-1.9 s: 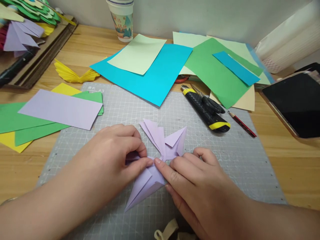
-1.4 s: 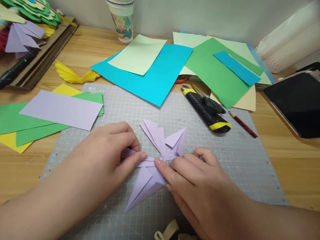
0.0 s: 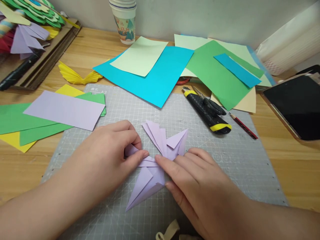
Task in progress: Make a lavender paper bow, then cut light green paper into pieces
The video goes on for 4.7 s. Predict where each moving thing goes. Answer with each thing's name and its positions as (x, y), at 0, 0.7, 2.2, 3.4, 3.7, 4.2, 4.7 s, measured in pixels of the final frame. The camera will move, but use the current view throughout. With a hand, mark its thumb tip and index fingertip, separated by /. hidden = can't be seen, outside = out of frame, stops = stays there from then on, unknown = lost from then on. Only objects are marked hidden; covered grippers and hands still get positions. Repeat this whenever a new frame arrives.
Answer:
lavender folded paper bow: (160, 162) (160, 162) (158, 162) (159, 169) (157, 175) (154, 177) (162, 191)
left hand: (146, 151)/(137, 155) (141, 148)/(129, 154) (131, 149)/(125, 140) (148, 202)/(147, 174) (142, 197)/(144, 169) (142, 198)/(150, 155) (115, 180)/(126, 160)
right hand: (171, 178)/(155, 161) (165, 178)/(149, 160) (170, 182)/(157, 171) (188, 162)/(171, 131) (178, 177)/(164, 145) (174, 191)/(179, 190) unknown

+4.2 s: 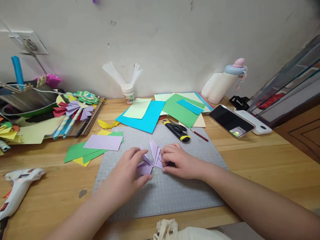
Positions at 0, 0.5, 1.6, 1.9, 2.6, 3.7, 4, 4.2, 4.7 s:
lavender folded paper bow: (153, 164) (153, 159) (145, 163) (144, 163) (148, 169) (147, 172) (147, 174) stops
left hand: (148, 174)/(149, 153) (136, 161)/(139, 154) (134, 149)/(131, 150) (135, 148)/(131, 152) (123, 146)/(135, 147) (130, 153)/(138, 162) (131, 156)/(136, 164) (131, 156)/(134, 168) (137, 156)/(132, 171)
right hand: (163, 171)/(166, 170) (158, 149)/(163, 151) (143, 159)/(146, 165) (141, 160)/(147, 163) (151, 164)/(152, 167) (148, 164)/(149, 168) (149, 165)/(149, 170) (148, 167)/(148, 171) (146, 168)/(148, 170)

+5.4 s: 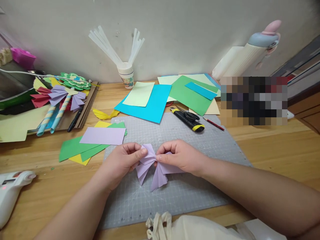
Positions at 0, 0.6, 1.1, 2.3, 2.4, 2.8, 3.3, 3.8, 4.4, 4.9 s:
lavender folded paper bow: (155, 163) (156, 168) (156, 178) (155, 161) (155, 162) (155, 162) (156, 159) (155, 163) (155, 167) (156, 167)
left hand: (151, 149)/(141, 159) (149, 152)/(148, 155) (153, 166)/(146, 170) (149, 147)/(147, 149) (150, 149)/(147, 152) (151, 150)/(145, 154) (150, 147)/(146, 153) (149, 149)/(146, 148) (151, 151)/(148, 155) (147, 146)/(142, 154)
right hand: (154, 158)/(157, 162) (154, 160)/(158, 163) (154, 175)/(157, 176) (155, 157)/(157, 160) (155, 157)/(157, 160) (155, 158)/(158, 162) (156, 155)/(160, 158) (156, 161)/(161, 164) (155, 164)/(159, 167) (156, 163)/(160, 166)

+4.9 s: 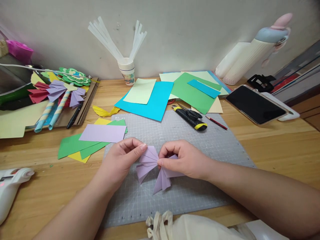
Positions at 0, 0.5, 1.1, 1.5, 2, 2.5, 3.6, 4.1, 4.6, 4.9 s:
lavender folded paper bow: (158, 167) (159, 158) (160, 141) (163, 139) (160, 145) (161, 142) (163, 150) (147, 143) (147, 145) (146, 150)
left hand: (148, 145)/(143, 152) (147, 145)/(143, 155) (132, 135)/(132, 131) (147, 155)/(162, 149) (148, 158)/(160, 164) (155, 170)/(167, 163) (126, 136)/(122, 129) (140, 142)/(137, 144) (147, 145)/(148, 144) (145, 143)/(146, 144)
right hand: (157, 162)/(161, 165) (158, 153)/(162, 157) (164, 137)/(166, 139) (166, 134)/(162, 132) (161, 140)/(160, 139) (163, 137)/(162, 137) (162, 142)/(160, 135) (165, 144)/(165, 127) (165, 139)/(168, 138) (175, 137)/(169, 133)

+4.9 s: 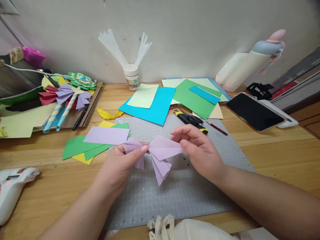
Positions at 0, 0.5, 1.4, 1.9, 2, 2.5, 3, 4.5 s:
lavender folded paper bow: (150, 152) (154, 165) (157, 162) (157, 160) (157, 160) (154, 158) (156, 158) (157, 158)
left hand: (150, 146)/(150, 147) (155, 157)/(154, 162) (161, 159)/(159, 160) (161, 160)/(156, 161) (160, 159)/(155, 160) (155, 156)/(152, 158) (160, 156)/(158, 155) (160, 157)/(158, 155)
right hand: (179, 141)/(173, 137) (180, 171)/(173, 173) (168, 161)/(173, 166) (165, 161)/(169, 165) (164, 161)/(167, 164) (164, 166)/(165, 171) (165, 155)/(166, 161) (166, 152)/(170, 159)

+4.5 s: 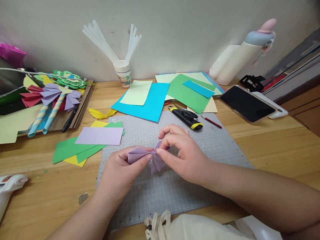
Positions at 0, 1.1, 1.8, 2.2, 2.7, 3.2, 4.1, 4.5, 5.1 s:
lavender folded paper bow: (151, 156) (153, 169) (151, 166) (150, 159) (152, 158) (153, 160) (151, 158) stops
left hand: (154, 155)/(153, 153) (154, 165)/(153, 164) (156, 163)/(153, 164) (155, 157)/(151, 156) (154, 156)/(152, 157) (155, 156)/(150, 154) (154, 154)/(148, 151) (154, 154)/(148, 150) (154, 156)/(148, 150)
right hand: (160, 150)/(164, 156) (176, 184)/(158, 177) (163, 174)/(169, 181) (156, 158)/(164, 166) (161, 158)/(167, 166) (163, 158)/(169, 165) (158, 155)/(162, 162) (158, 153)/(161, 160) (158, 153)/(161, 159)

